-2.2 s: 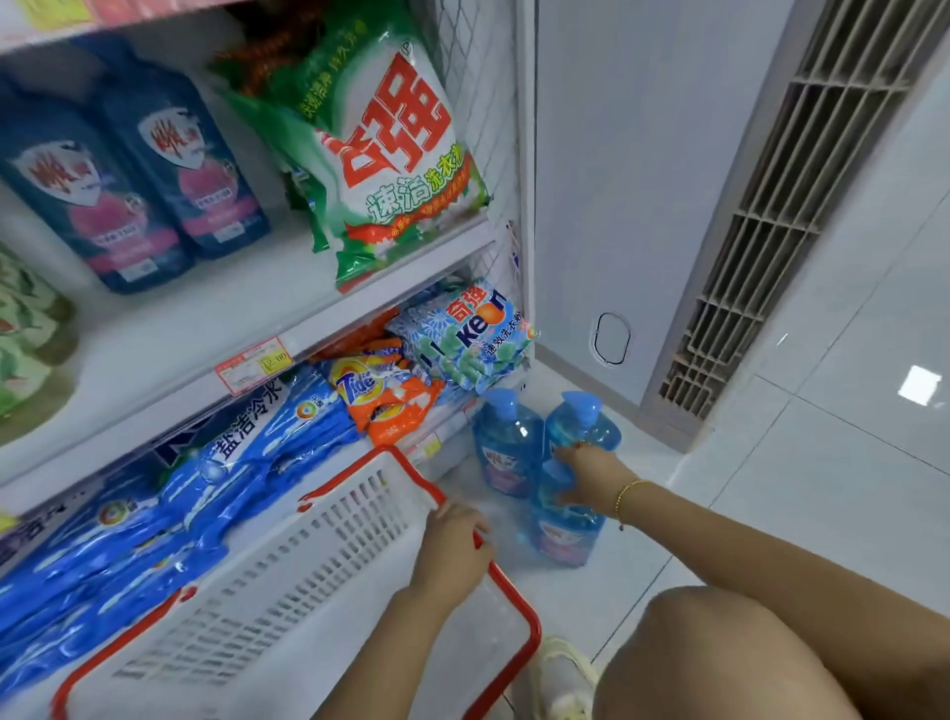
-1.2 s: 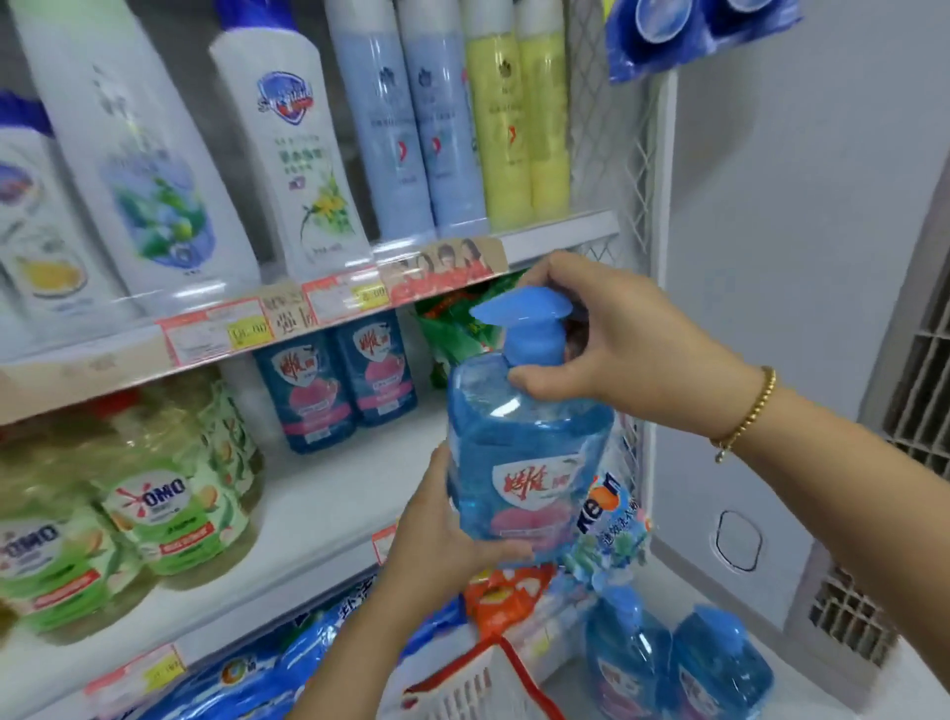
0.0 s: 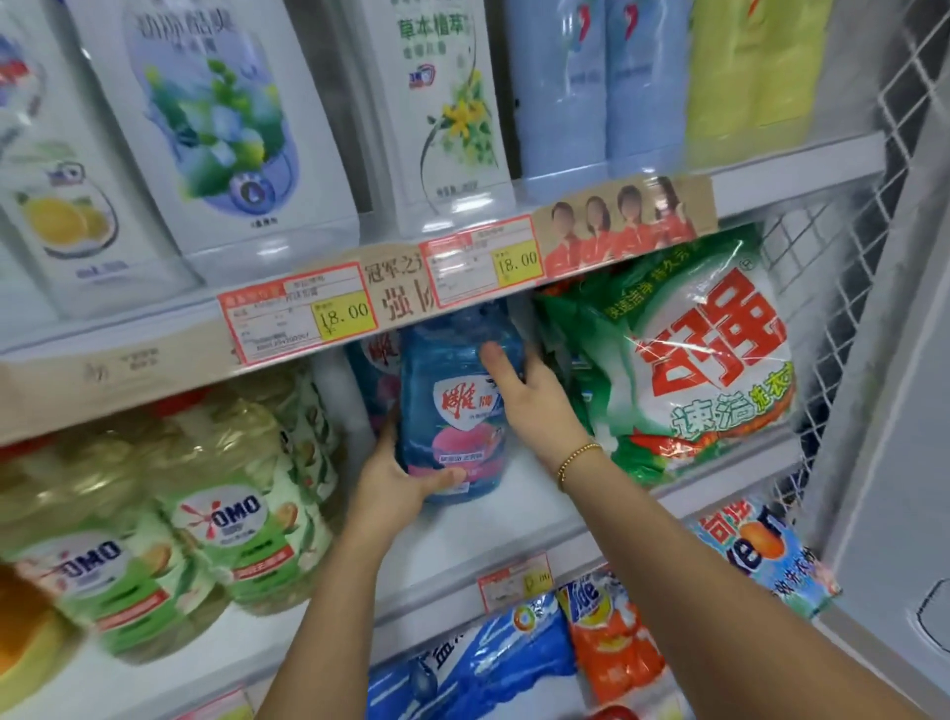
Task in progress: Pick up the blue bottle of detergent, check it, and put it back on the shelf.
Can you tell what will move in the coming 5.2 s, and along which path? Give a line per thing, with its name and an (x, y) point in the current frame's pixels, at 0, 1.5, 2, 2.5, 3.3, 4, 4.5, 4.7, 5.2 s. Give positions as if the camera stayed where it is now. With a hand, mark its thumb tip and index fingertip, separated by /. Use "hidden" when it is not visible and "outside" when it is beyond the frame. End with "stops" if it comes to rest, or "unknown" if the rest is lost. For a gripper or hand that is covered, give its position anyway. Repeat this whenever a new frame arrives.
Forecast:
blue pump bottle of detergent: (454, 404) (488, 405) (388, 406) (406, 399) stops
blue pump bottle of detergent: outside outside outside outside outside outside (824, 658) (804, 562) (573, 482)
left hand: (469, 481)/(431, 413) (494, 435)/(473, 404) (433, 444)/(379, 398) (440, 423)/(389, 409) outside outside outside/(775, 674) outside/(719, 602) (507, 534)/(490, 506)
right hand: (480, 345)/(482, 340) (499, 341)/(512, 337) (424, 419)/(431, 376) (439, 416)/(440, 377) outside/(874, 699) outside (894, 605)/(936, 556) outside (707, 352)/(704, 344)

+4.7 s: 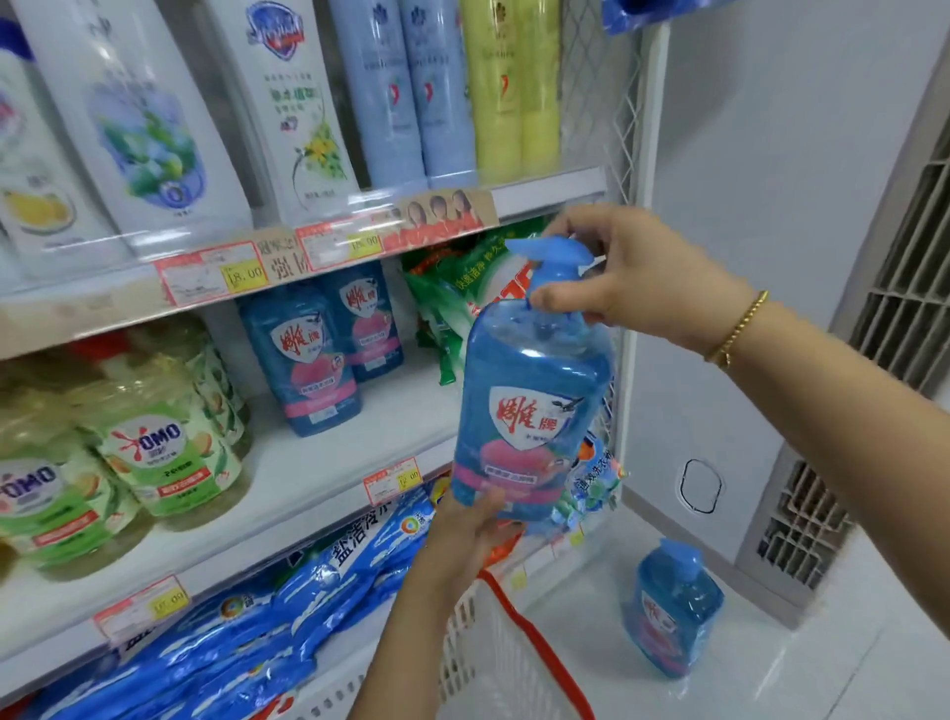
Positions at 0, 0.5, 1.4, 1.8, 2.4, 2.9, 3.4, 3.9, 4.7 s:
blue pump bottle of detergent: (530, 408) (422, 396) (389, 350) (391, 345) (381, 332) (395, 332) stops
blue pump bottle of detergent: (674, 609) (674, 609) (674, 609) (674, 609) (674, 609) (674, 609) (666, 592) (648, 599) (450, 423)
left hand: (533, 492)/(507, 454) (372, 425)/(365, 417) (403, 401)/(382, 402) (326, 400)/(291, 410) (323, 397)/(297, 405) (433, 421)/(436, 445) (644, 599)/(640, 563) (651, 628)/(628, 575) (424, 491)/(430, 485)
right hand: (526, 302)/(540, 276) (493, 301)/(499, 299) (374, 331)/(404, 273) (394, 398)/(411, 349) (386, 376)/(400, 338) (467, 381)/(480, 402) (672, 585)/(685, 564) (643, 581)/(649, 560) (475, 332)/(507, 331)

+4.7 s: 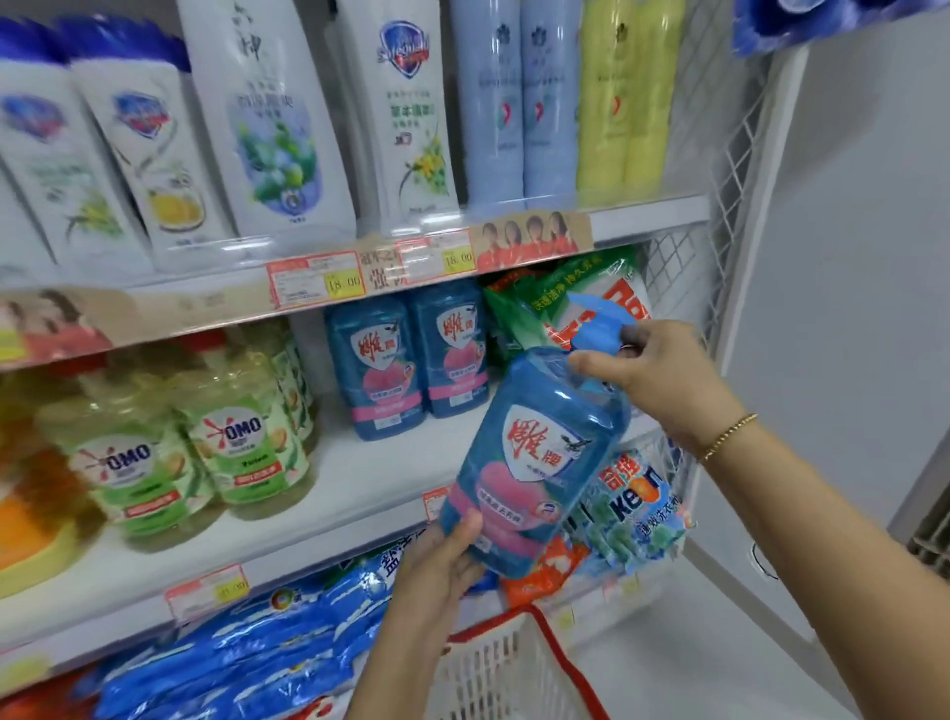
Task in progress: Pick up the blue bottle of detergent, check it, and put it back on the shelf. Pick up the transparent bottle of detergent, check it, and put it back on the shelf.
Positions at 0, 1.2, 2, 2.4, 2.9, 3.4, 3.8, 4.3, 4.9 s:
blue pump bottle of detergent: (534, 457) (441, 368) (471, 364) stops
transparent OMO bottle with red pump: (242, 434) (242, 434) (242, 434) (242, 434) (242, 434) (252, 425) (292, 429) (357, 418) (370, 535)
left hand: (492, 520)/(493, 513) (442, 426)/(419, 427) (487, 422)/(457, 371) (488, 421)/(451, 372) (259, 441)/(234, 418) (261, 486)/(214, 449) (282, 486)/(241, 433) (305, 462)/(284, 426) (312, 613)/(323, 605)
right hand: (565, 362)/(605, 366) (445, 284)/(451, 260) (478, 388)/(479, 365) (478, 382)/(477, 359) (414, 429)/(453, 437) (224, 434)/(255, 386) (244, 450)/(294, 391) (322, 422)/(354, 391) (345, 523)/(363, 491)

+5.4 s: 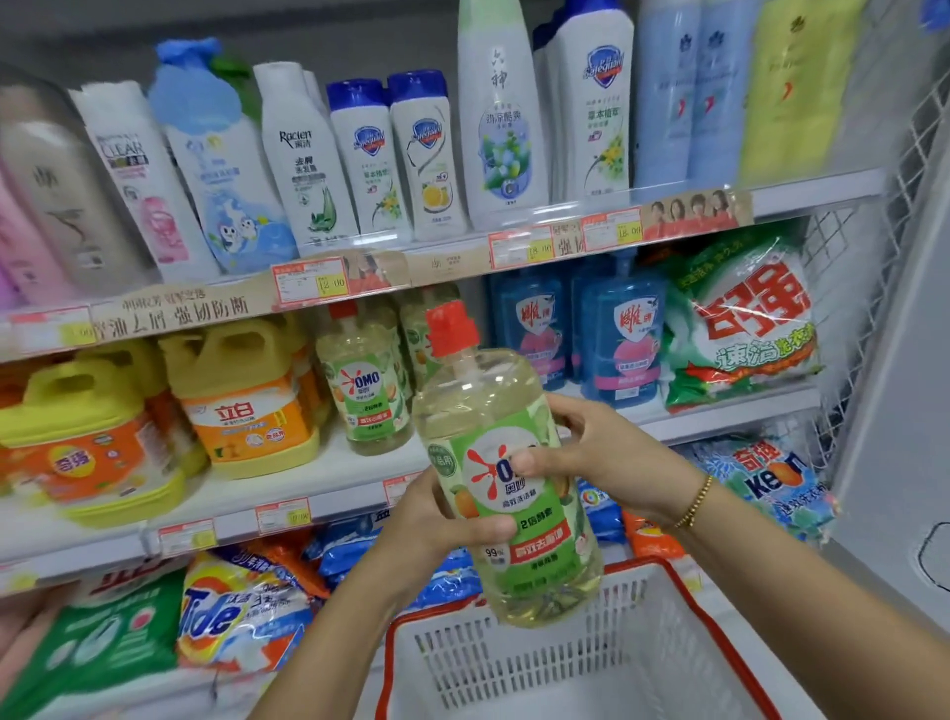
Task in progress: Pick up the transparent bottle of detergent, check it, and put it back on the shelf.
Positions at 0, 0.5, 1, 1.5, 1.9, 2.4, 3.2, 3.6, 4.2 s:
transparent OMO bottle with red pump: (505, 482) (394, 430) (370, 394) (422, 387) (421, 387) (479, 391) (443, 485) (436, 489) (537, 526)
left hand: (525, 536)/(505, 466) (429, 475)/(402, 425) (380, 426)/(377, 382) (406, 434)/(408, 373) (443, 408)/(405, 361) (428, 420)/(418, 369) (343, 440)/(390, 404) (344, 435)/(381, 401) (555, 590)/(521, 466)
right hand: (508, 470)/(495, 416) (454, 501)/(462, 410) (434, 520)/(471, 388) (557, 421)/(454, 426) (460, 502)/(497, 365) (546, 470)/(478, 446) (546, 422)/(416, 545) (525, 454)/(463, 508) (577, 580)/(548, 463)

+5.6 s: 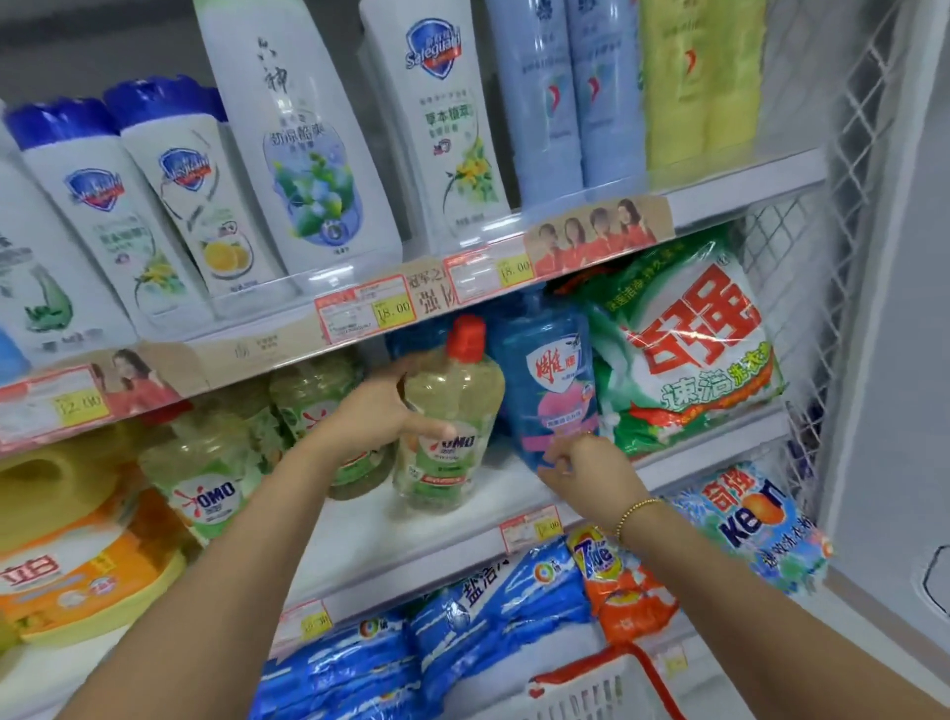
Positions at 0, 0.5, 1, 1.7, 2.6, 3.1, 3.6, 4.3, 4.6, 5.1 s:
transparent OMO bottle with red pump: (327, 416) (327, 416) (352, 423) (338, 490) (230, 675) outside (75, 639) (93, 634) (171, 608) outside
left hand: (457, 436)/(448, 364) (395, 401)/(370, 380) (375, 430)/(329, 428) (346, 489)/(357, 485) outside/(250, 631) outside/(81, 623) outside/(141, 539) (42, 715)/(72, 560) outside/(149, 589) outside/(113, 647)
right hand: (539, 467)/(554, 481) (503, 488)/(500, 462) (451, 475)/(445, 420) (426, 524)/(433, 448) outside/(362, 614) outside/(205, 682) outside/(253, 586) outside/(310, 541) outside/(348, 533) outside

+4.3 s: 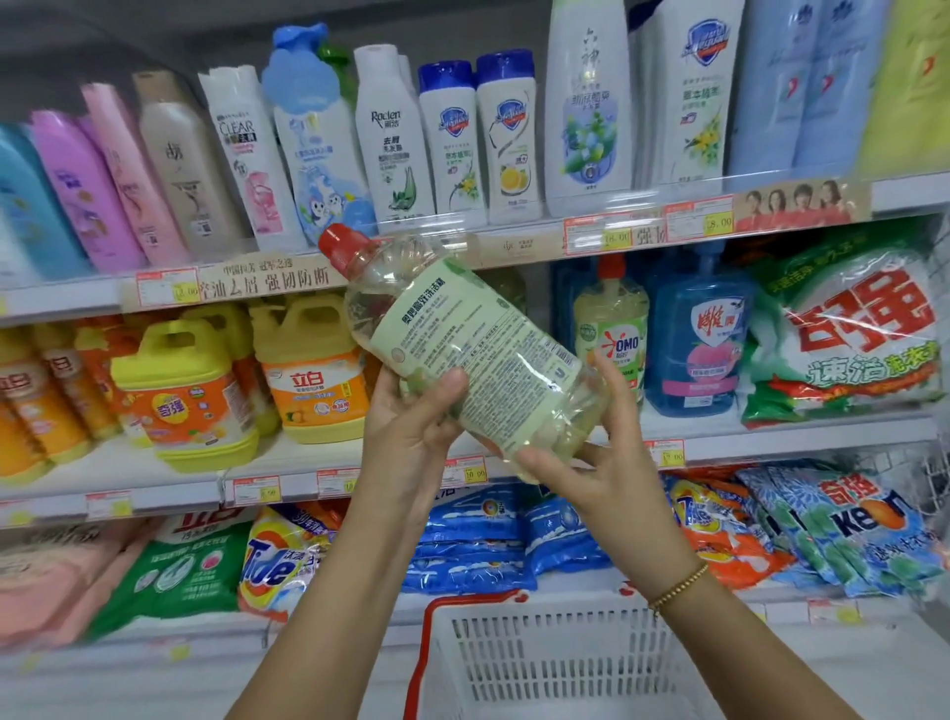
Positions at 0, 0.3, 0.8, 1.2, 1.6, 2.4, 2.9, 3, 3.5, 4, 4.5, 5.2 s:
transparent OMO bottle with red pump: (475, 356) (501, 364) (512, 419) (518, 469) (486, 440) (557, 486) (699, 502) (735, 520) (934, 564) outside outside hidden
left hand: (471, 374)/(438, 331) (523, 399)/(494, 348) (469, 408)/(475, 371) (456, 380)/(474, 382) (425, 374)/(467, 389) (590, 505)/(536, 390) (695, 573)/(678, 435) (718, 587)/(711, 451) (914, 606)/(898, 489) (826, 694)/(817, 687) (774, 631)/(773, 634) (461, 386)/(390, 354)
right hand: (522, 454)/(586, 346) (535, 465)/(594, 358) (580, 547)/(541, 449) (631, 478)/(520, 510) (607, 434)/(488, 507) (566, 549)/(555, 501) (700, 591)/(712, 422) (704, 600)/(714, 423) (906, 593)/(927, 489) outside/(947, 694) outside (507, 363)/(513, 352)

